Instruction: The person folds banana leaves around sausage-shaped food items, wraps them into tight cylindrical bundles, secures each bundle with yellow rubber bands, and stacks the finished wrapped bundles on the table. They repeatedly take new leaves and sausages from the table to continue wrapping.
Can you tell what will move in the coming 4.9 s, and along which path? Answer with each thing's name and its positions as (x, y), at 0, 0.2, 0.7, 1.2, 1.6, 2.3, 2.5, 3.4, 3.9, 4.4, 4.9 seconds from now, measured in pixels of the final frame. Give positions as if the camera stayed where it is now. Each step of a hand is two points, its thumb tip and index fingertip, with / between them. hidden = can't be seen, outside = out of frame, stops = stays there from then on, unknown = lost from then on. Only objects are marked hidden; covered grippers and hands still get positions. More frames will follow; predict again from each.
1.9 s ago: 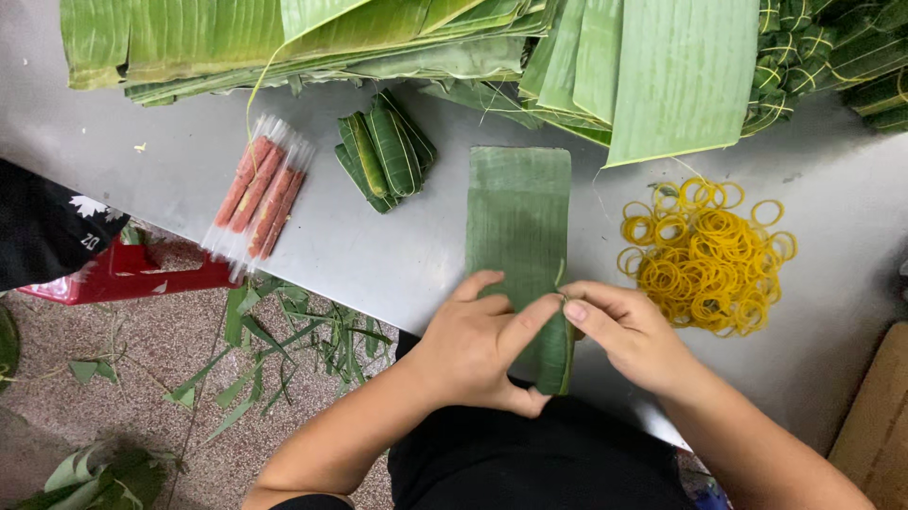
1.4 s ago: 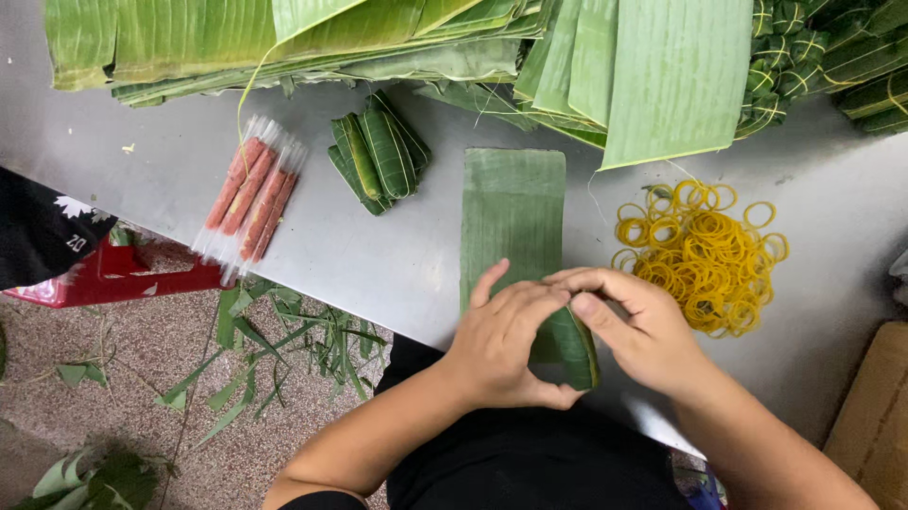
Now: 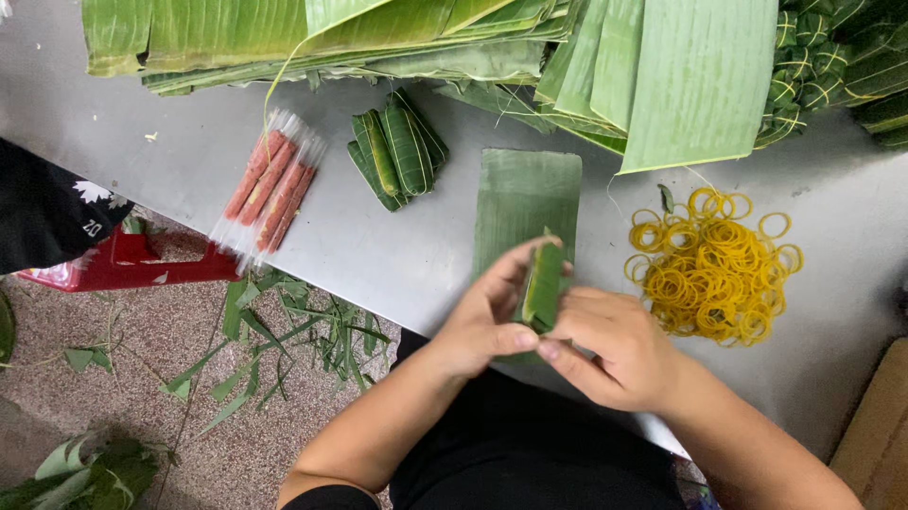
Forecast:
banana leaf bundle: (542, 286) (480, 249) (534, 317) (547, 331) (466, 254) (380, 158) stops
yellow rubber band: hidden (526, 299) (576, 294) (572, 334) (476, 255) hidden hidden hidden hidden hidden hidden
stack of banana leaf sheets: (698, 81) (698, 81) (698, 81) (698, 81) (698, 81) (686, 59) (642, 99) (526, 271) stops
torn banana leaf piece: (339, 13) (339, 13) (339, 13) (339, 13) (339, 13) (339, 13) (339, 13) (339, 13) (339, 13) (385, 51) (501, 191)
left hand: (533, 339)/(547, 244) (487, 295)/(512, 225) (566, 361)/(517, 264) (548, 392)/(562, 267) (486, 314)/(452, 209) (451, 227)/(435, 184) (458, 183)/(510, 163) (478, 327)/(452, 258) (502, 304)/(465, 242) (379, 231)/(453, 209) (480, 258)/(505, 251)
right hand: (542, 351)/(552, 345) (556, 392)/(558, 365) (574, 320)/(534, 274) (574, 314)/(549, 288) (596, 261)/(598, 250) (652, 113)/(678, 46) (629, 237)/(628, 164) (542, 313)/(571, 250) (566, 210)/(578, 162) (475, 54)/(453, 27) (598, 251)/(597, 257)

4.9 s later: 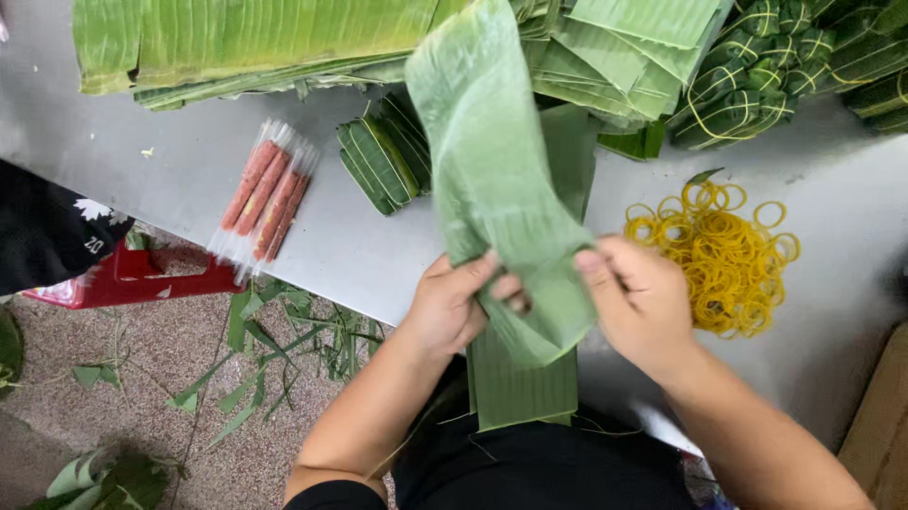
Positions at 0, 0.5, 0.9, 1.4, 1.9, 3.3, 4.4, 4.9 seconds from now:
torn banana leaf piece: (497, 191) (427, 200) (386, 261) (104, 348) (495, 364) (528, 256) (523, 259) (523, 249)
left hand: (479, 259)/(503, 251) (467, 228)/(499, 208) (345, 235)/(382, 211) (167, 348)/(180, 334) (489, 279)/(510, 290) (454, 303)/(466, 280) (509, 315)/(515, 296) (507, 302)/(505, 278)
right hand: (596, 248)/(596, 253) (536, 279)/(556, 261) (592, 290)/(587, 307) (448, 420)/(425, 358) (507, 430)/(471, 352) (529, 325)/(518, 287) (549, 325)/(538, 303) (542, 306)/(531, 283)

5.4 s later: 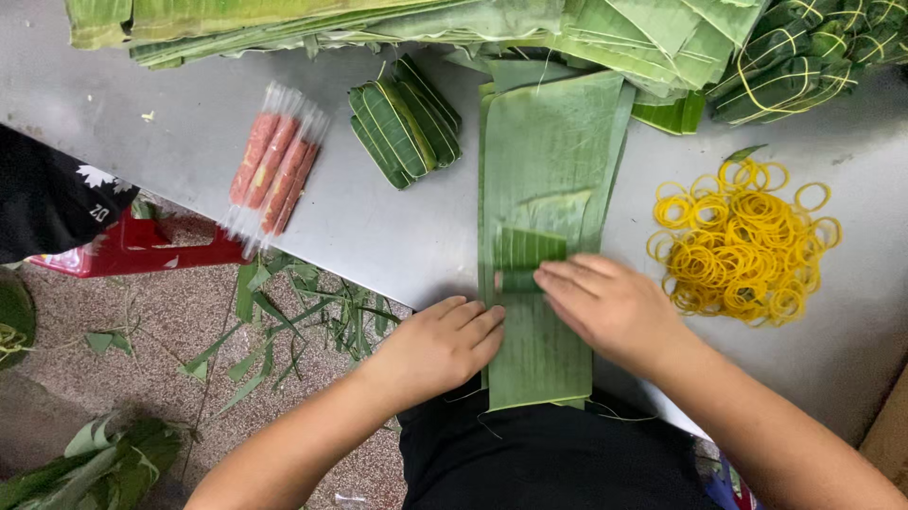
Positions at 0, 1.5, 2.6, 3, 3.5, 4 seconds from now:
banana leaf bundle: hidden (534, 288) (541, 229) (538, 196) (519, 173) (528, 271)
left hand: (477, 349)/(495, 325) (525, 310)/(529, 288) (530, 242)/(524, 226) (527, 214)/(526, 184) (508, 230)/(494, 183) (541, 298)/(535, 246)
right hand: (553, 299)/(539, 274) (550, 316)/(547, 278) (554, 253)/(553, 222) (555, 218)/(549, 187) (548, 215)/(531, 173) (555, 257)/(527, 214)

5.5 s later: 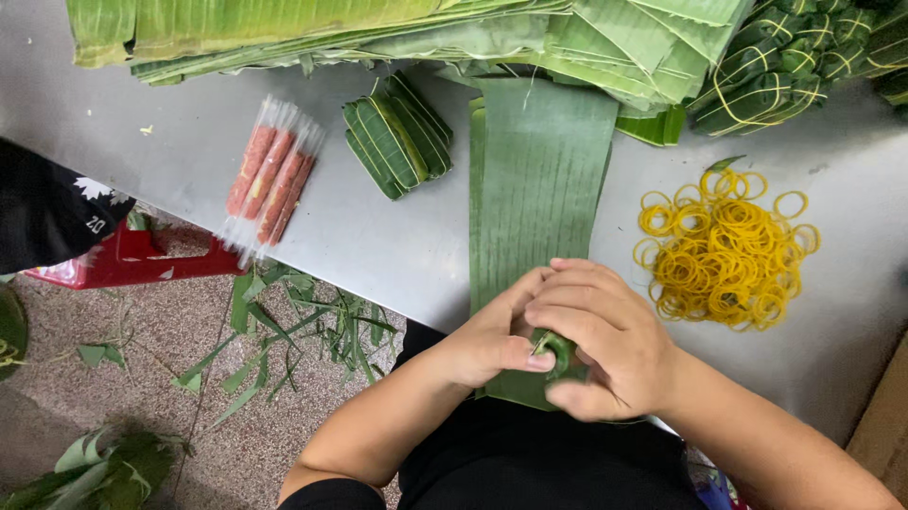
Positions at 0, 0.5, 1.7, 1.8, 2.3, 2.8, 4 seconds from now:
banana leaf bundle: (555, 354) (548, 369) (575, 354) (578, 362) (556, 323) (516, 315) (532, 320)
yellow rubber band: hidden hidden hidden hidden (657, 219) (560, 282) (577, 298)
left hand: (545, 357)/(578, 278) (515, 331)/(586, 357) (558, 388)/(587, 308) (560, 428)/(571, 295) (564, 387)/(547, 269) (489, 376)/(547, 257) (565, 345)/(510, 284)
right hand: (551, 375)/(543, 316) (542, 350)/(541, 322) (593, 317)/(575, 311) (593, 309)/(573, 307) (670, 210)/(675, 205) (579, 288)/(566, 293) (585, 294)/(560, 241)

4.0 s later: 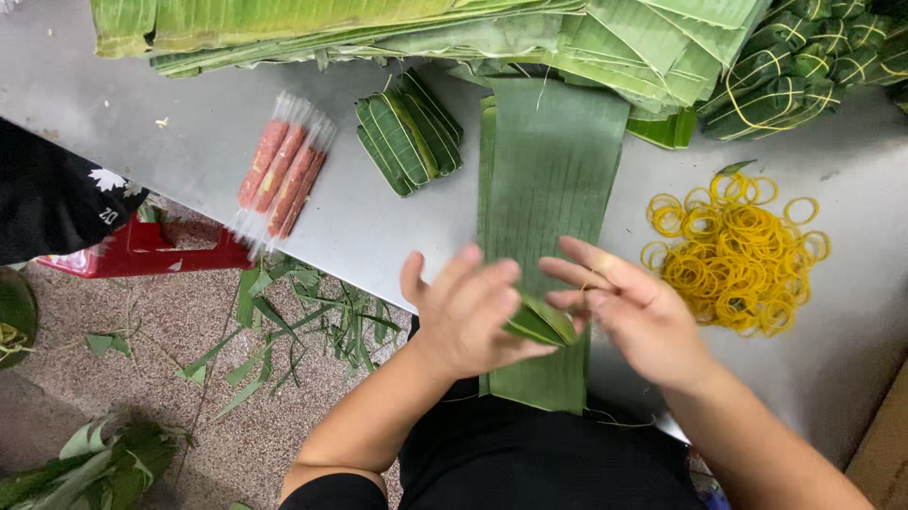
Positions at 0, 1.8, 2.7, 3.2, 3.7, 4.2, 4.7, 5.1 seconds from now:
banana leaf bundle: (536, 320) (359, 163) stops
large banana leaf sheet: hidden hidden (488, 104) (440, 131) (575, 95) (405, 55) stops
torn banana leaf strip: hidden hidden hidden hidden (106, 285) (321, 309) (514, 275) (554, 333)
left hand: (568, 347)/(516, 283) (299, 199)/(331, 164) (370, 204)/(377, 183) (380, 198)/(398, 167) (189, 261)/(191, 252) (416, 291)/(414, 271) (482, 227)/(512, 221) (558, 313)/(557, 298)

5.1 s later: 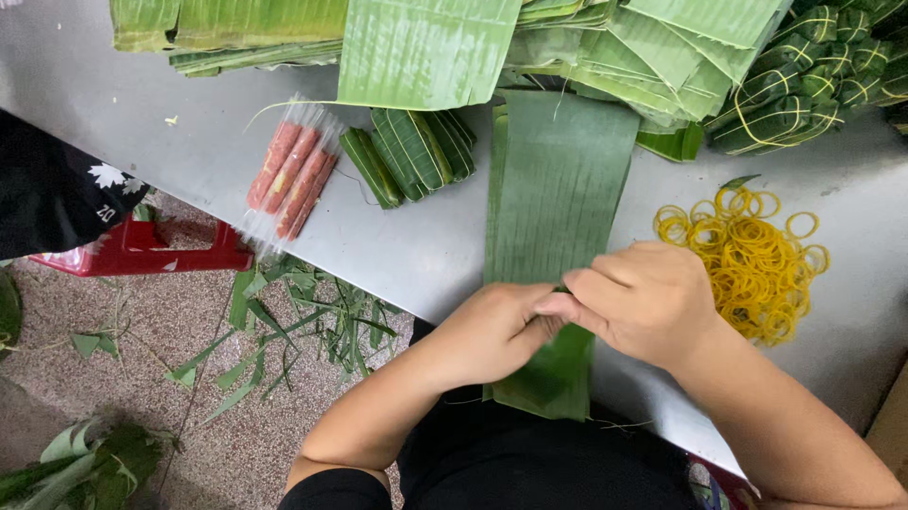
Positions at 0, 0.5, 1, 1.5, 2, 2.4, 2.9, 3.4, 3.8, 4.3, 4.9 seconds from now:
torn banana leaf strip: (556, 340) (570, 214) (547, 261) (544, 262) (544, 255) (539, 247) (535, 227) (539, 223) (539, 275) hidden hidden
plastic-wrapped sausage: (301, 191) (301, 191) (301, 191) (535, 301) (534, 290) hidden hidden hidden hidden hidden hidden
left hand: (560, 320)/(559, 306) (398, 230)/(389, 200) (356, 229)/(335, 214) (492, 292)/(496, 290) (515, 337)/(523, 303) (519, 312)/(519, 288) (518, 279)/(515, 258) (490, 349)/(511, 332) (498, 354)/(513, 343) (538, 280)/(521, 212) (529, 277)/(523, 256)
right hand: (555, 293)/(581, 277) (590, 281)/(585, 258) (518, 338)/(514, 286) (571, 314)/(580, 325) (552, 338)/(550, 305) (551, 314)/(552, 284) (553, 275)/(548, 251) (555, 272)/(549, 241) (558, 327)/(549, 291) (570, 298)/(589, 266) (555, 284)/(559, 256)

